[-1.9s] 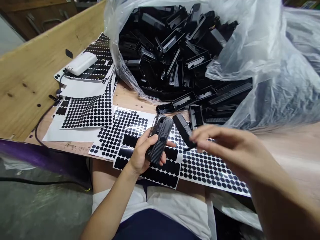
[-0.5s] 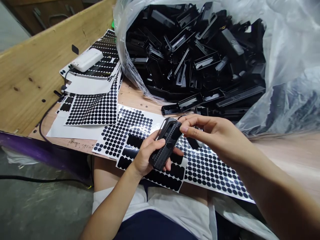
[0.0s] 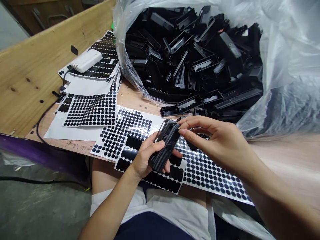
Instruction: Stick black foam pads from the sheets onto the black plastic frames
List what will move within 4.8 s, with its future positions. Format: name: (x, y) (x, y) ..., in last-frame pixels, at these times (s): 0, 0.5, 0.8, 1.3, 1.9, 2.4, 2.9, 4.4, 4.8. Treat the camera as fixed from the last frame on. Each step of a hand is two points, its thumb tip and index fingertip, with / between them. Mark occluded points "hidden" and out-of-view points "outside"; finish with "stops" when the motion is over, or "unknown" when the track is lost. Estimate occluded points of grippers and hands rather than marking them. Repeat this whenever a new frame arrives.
stack of black plastic frames: (163, 146) (163, 146) (164, 146) (162, 141) (155, 134) (153, 133) (153, 132) (165, 134) (160, 134)
black plastic frame: (192, 142) (192, 142) (192, 142) (187, 131) (166, 145) (167, 144) (166, 144) (176, 145) (169, 146)
oblong black foam pad: (174, 134) (174, 134) (174, 134) (167, 127) hidden hidden hidden hidden hidden
left hand: (164, 140)/(170, 136) (165, 140)/(171, 135) (165, 140)/(170, 136) (162, 134)/(166, 133) (168, 141)/(162, 129) (165, 137)/(162, 129) (165, 138)/(159, 128) (172, 137)/(170, 132) (168, 138)/(167, 133)
right hand: (178, 129)/(178, 132) (181, 130)/(177, 131) (182, 131)/(176, 130) (184, 133)/(193, 131) (179, 130)/(176, 129) (175, 134)/(178, 139) (168, 146)/(173, 146) (190, 153)/(187, 155) (185, 163)/(184, 167)

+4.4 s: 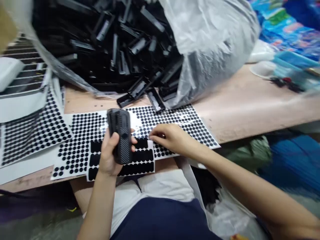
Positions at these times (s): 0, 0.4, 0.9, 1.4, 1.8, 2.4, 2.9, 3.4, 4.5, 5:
stack of black plastic frames: (114, 130) (112, 131) (113, 133) (112, 134) (111, 134) (112, 134) (116, 132) (114, 138) hidden hidden
black plastic frame: (124, 137) (120, 140) (121, 143) (119, 144) (119, 144) (119, 145) (126, 135) (127, 143) hidden hidden
left hand: (117, 131)/(121, 125) (116, 133)/(121, 127) (115, 136)/(123, 128) (114, 136)/(123, 129) (114, 136)/(123, 128) (114, 137)/(123, 129) (118, 139)/(120, 126) (123, 144)/(121, 126) (129, 146)/(125, 130) unknown
right hand: (150, 136)/(149, 138) (142, 147)/(143, 151) (117, 123)/(128, 126) (115, 123)/(126, 125) (114, 124)/(127, 125) (118, 124)/(128, 122) (133, 119)/(133, 118) (129, 127)/(131, 129) unknown

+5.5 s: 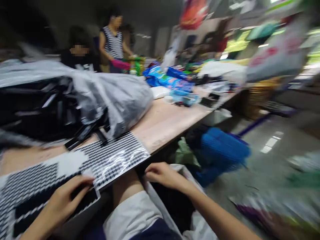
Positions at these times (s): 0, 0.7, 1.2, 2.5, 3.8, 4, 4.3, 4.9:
black plastic frame: (102, 137) (99, 144) (70, 193) (62, 180) (60, 183) (60, 183) (57, 181) (60, 183)
right hand: (148, 175)/(145, 176) (94, 147)/(101, 148) (59, 178)/(68, 179) (35, 183)/(53, 181) unknown

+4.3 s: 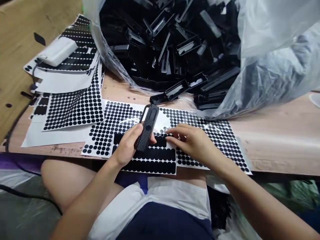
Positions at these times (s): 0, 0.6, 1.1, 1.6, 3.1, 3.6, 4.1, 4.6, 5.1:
black plastic frame: (147, 128) (147, 131) (146, 130) (145, 131) hidden (128, 120) (126, 119) (125, 116) (122, 119)
black plastic frame: (177, 90) (177, 90) (177, 90) (177, 90) (171, 93) (145, 127) (151, 125) (139, 124) (140, 127)
oblong black foam pad: hidden (154, 117) (152, 117) (152, 119) hidden (128, 110) (123, 109) (121, 107) (116, 112)
right hand: (167, 136)/(166, 136) (156, 110)/(161, 116) (152, 111)/(157, 116) (152, 111)/(157, 116) (178, 76)/(170, 84) (144, 107)/(144, 104) (161, 110)/(162, 102) (141, 140)/(151, 145) (173, 124)/(173, 127)

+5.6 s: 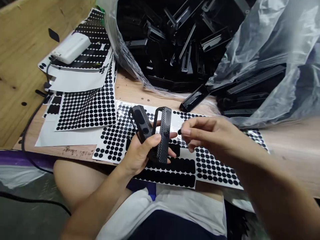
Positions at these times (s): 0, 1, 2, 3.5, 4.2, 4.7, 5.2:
black plastic frame: (143, 129) (144, 130) (153, 127) (152, 133) (152, 133) (148, 128) (145, 127)
black plastic frame: (162, 135) (164, 136) (160, 135) (161, 140) (159, 141) (156, 135) (155, 132)
black plastic frame: (194, 99) (194, 99) (194, 99) (194, 99) (194, 99) (194, 96) (173, 135)
round black foam pad: (180, 132) (168, 135) (161, 135) (162, 141) (162, 140) (157, 133) hidden
oblong black foam pad: hidden hidden hidden (170, 126) (168, 126) (160, 118) (155, 116)
left hand: (163, 132)/(169, 129) (163, 134)/(167, 127) (156, 126)/(168, 133) (158, 129)/(169, 144) (158, 128)/(166, 143) (151, 123)/(165, 135) (152, 128)/(159, 127)
right hand: (181, 129)/(183, 135) (163, 135)/(172, 136) (187, 157)/(185, 160) (173, 120)/(175, 123) (172, 121)/(174, 124) (184, 109)/(187, 108) (189, 104)/(179, 112)

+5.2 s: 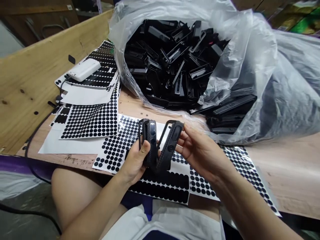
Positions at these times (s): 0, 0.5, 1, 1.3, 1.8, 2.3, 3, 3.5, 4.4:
black plastic frame: (168, 147) (155, 149) (155, 148) (154, 147) (154, 147) (155, 148) (157, 152) stops
oblong black foam pad: hidden hidden hidden hidden hidden hidden (174, 136) (163, 140) (161, 139)
left hand: (150, 139)/(156, 140) (153, 140)/(155, 142) (150, 138)/(157, 141) (151, 139)/(155, 140) (152, 139)/(155, 140) (153, 140)/(155, 141) (155, 141)/(160, 146) stops
right hand: (179, 122)/(172, 127) (186, 131)/(184, 134) (175, 133)/(180, 136) (157, 150)/(162, 149) (154, 148)/(161, 151) (154, 146)/(162, 145) (177, 129)/(180, 133) (164, 134)/(168, 138) (164, 135)/(165, 129)

